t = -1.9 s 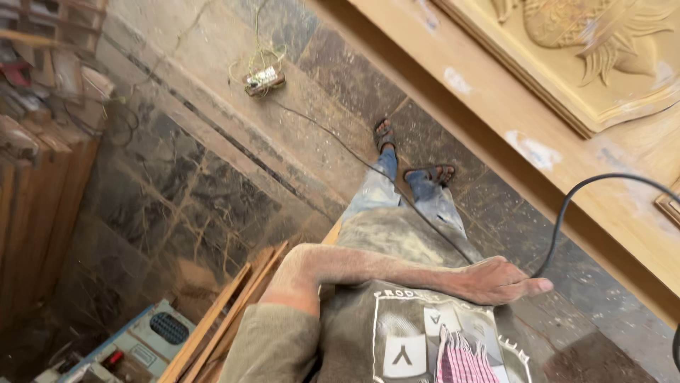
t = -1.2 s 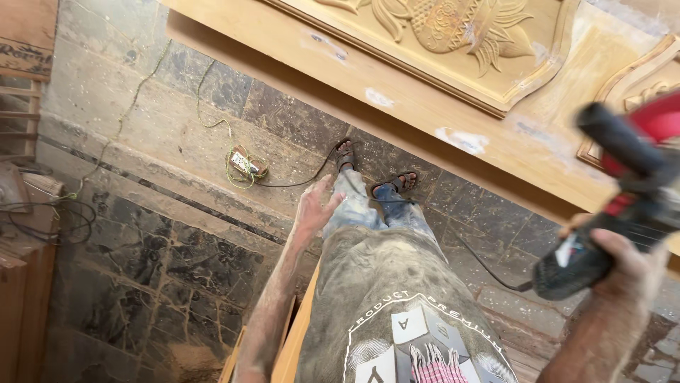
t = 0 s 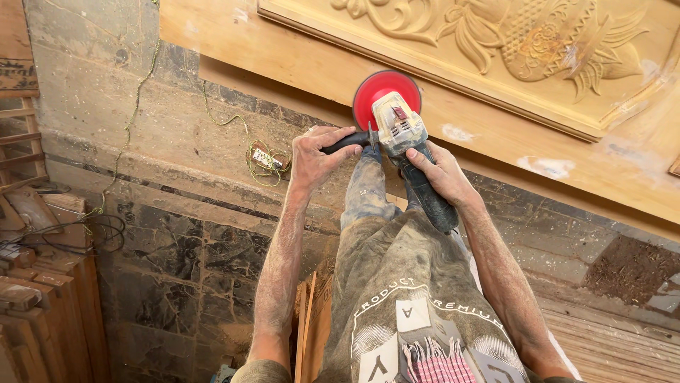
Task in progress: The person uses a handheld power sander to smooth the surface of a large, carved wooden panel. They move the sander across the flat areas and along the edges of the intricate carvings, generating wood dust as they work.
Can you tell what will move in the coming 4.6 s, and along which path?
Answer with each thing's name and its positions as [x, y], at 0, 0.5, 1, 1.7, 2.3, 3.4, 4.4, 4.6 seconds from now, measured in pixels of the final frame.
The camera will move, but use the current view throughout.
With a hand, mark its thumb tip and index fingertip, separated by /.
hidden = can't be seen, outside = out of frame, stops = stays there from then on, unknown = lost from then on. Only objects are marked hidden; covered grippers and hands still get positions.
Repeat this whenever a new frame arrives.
power sander with red disc: [404, 136] [461, 160] [537, 188] [637, 233] [546, 193] [644, 228] [668, 199] [670, 199]
left hand: [359, 150]/[352, 127] [422, 170]/[415, 148] [501, 199]/[493, 176] [602, 233]/[603, 213] [510, 203]/[515, 193] [611, 225]/[631, 215] [641, 198]/[661, 180] [644, 198]/[664, 179]
right hand: [410, 151]/[403, 154] [467, 175]/[457, 168] [542, 203]/[526, 194] [639, 248]/[606, 242] [559, 213]/[543, 204] [642, 244]/[616, 235] [665, 215]/[633, 207] [668, 215]/[637, 207]

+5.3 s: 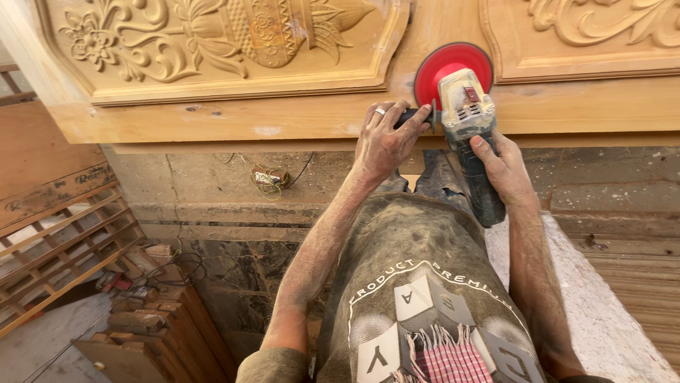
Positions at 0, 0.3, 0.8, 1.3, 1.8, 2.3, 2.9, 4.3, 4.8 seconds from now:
power sander with red disc: [467, 117] [468, 121] [451, 121] [441, 131] [463, 107] [458, 118] [440, 145] [468, 138] [468, 134]
left hand: [426, 130]/[429, 105] [424, 136]/[427, 111] [410, 141]/[408, 118] [408, 157]/[402, 136] [421, 130]/[421, 108] [416, 142]/[417, 121] [411, 168]/[406, 150] [432, 156]/[430, 138] [429, 149]/[429, 129]
right hand: [474, 137]/[468, 128] [474, 141]/[469, 135] [459, 139]/[459, 132] [455, 150]/[461, 138] [474, 129]/[468, 127] [469, 142]/[465, 135] [456, 162]/[461, 151] [483, 153]/[480, 149] [480, 148]/[474, 142]

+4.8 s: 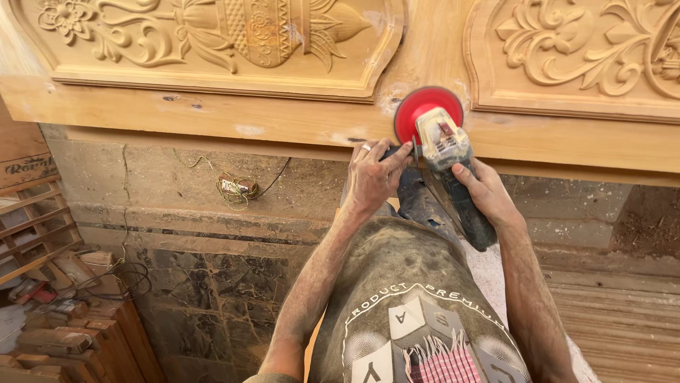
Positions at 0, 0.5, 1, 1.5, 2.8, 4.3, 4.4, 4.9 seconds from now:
power sander with red disc: [445, 151] [442, 146] [451, 127] [434, 146] [451, 165] [437, 164] [426, 160] [442, 158]
left hand: [409, 161]/[410, 142] [405, 159]/[406, 140] [411, 138]/[412, 117] [398, 161]/[396, 142] [415, 179]/[417, 163] [403, 177]/[402, 160] [393, 176]/[391, 159] [407, 175]/[407, 157]
right hand: [455, 166]/[448, 161] [452, 163]/[446, 158] [457, 142]/[448, 143] [443, 161]/[442, 153] [461, 182]/[456, 174] [447, 177]/[446, 172] [437, 176]/[439, 172] [453, 174]/[457, 174]

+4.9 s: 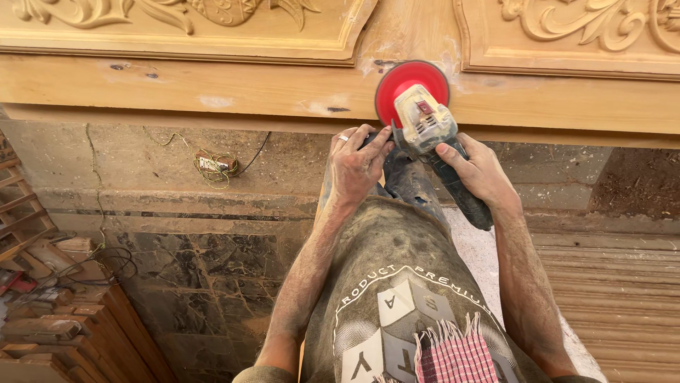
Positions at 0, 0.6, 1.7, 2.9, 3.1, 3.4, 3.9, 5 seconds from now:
power sander with red disc: [428, 129] [422, 109] [409, 113] [430, 123] [429, 112] [427, 108] [419, 135] [544, 166]
left hand: [391, 149]/[390, 129] [383, 133]/[379, 113] [374, 131]/[371, 112] [389, 132]/[391, 111] [391, 124]/[393, 102] [387, 120]/[389, 97] [385, 150]/[383, 130] [503, 169]/[509, 148]
right hand: [440, 146]/[443, 145] [433, 127]/[432, 118] [424, 132]/[421, 124] [438, 140]/[430, 134] [439, 132]/[430, 128] [436, 127]/[423, 124] [429, 153]/[429, 145] [556, 179]/[531, 178]

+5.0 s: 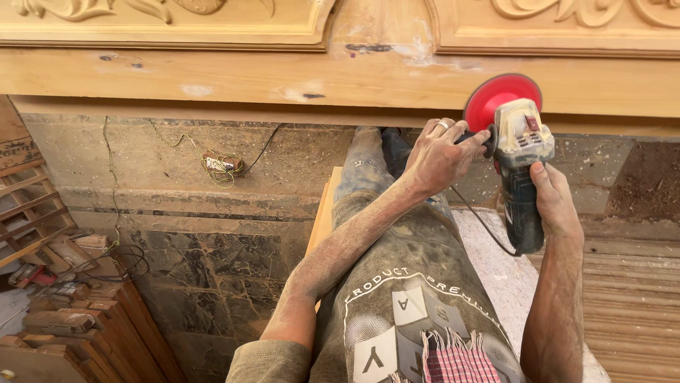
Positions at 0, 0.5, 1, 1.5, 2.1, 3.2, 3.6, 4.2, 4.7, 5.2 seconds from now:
power sander with red disc: [521, 147] [421, 126] [458, 120] [519, 122] [605, 136] [447, 116] [459, 117] [486, 118] [519, 119] [597, 127]
left hand: [477, 150]/[482, 128] [383, 148]/[379, 129] [425, 146]/[417, 129] [484, 148]/[478, 128] [566, 153]/[568, 129] [415, 144]/[407, 124] [425, 147]/[418, 125] [450, 146]/[446, 125] [483, 147]/[478, 124] [550, 148]/[554, 124]
right hand: [533, 160]/[512, 162] [436, 149]/[436, 145] [473, 138]/[470, 132] [534, 136]/[524, 133] [619, 152]/[593, 154] [461, 136]/[461, 132] [473, 136]/[472, 132] [500, 135]/[494, 129] [536, 135]/[522, 128] [616, 148]/[588, 150]

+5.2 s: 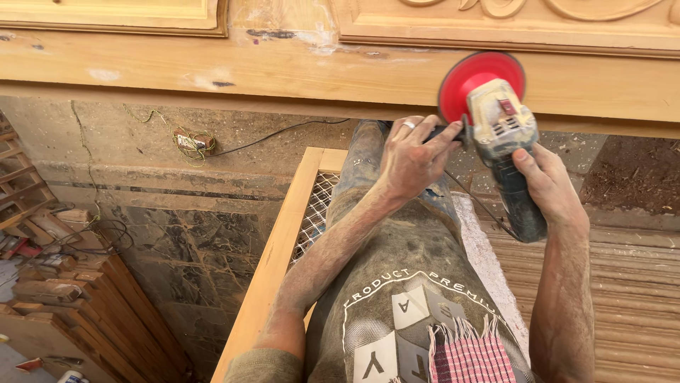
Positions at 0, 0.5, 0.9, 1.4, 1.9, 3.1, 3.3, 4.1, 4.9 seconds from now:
power sander with red disc: [501, 129] [419, 132] [322, 116] [356, 113] [419, 118] [673, 144] outside outside outside
left hand: [455, 150]/[457, 124] [379, 158]/[373, 139] [291, 144]/[279, 126] [324, 144]/[312, 124] [385, 149]/[375, 127] [620, 166]/[630, 141] [654, 171]/[667, 147] [667, 161]/outside outside
right hand: [518, 151]/[502, 150] [430, 157]/[430, 145] [333, 135]/[350, 128] [373, 133]/[379, 122] [437, 134]/[436, 121] outside/[655, 151] outside outside outside

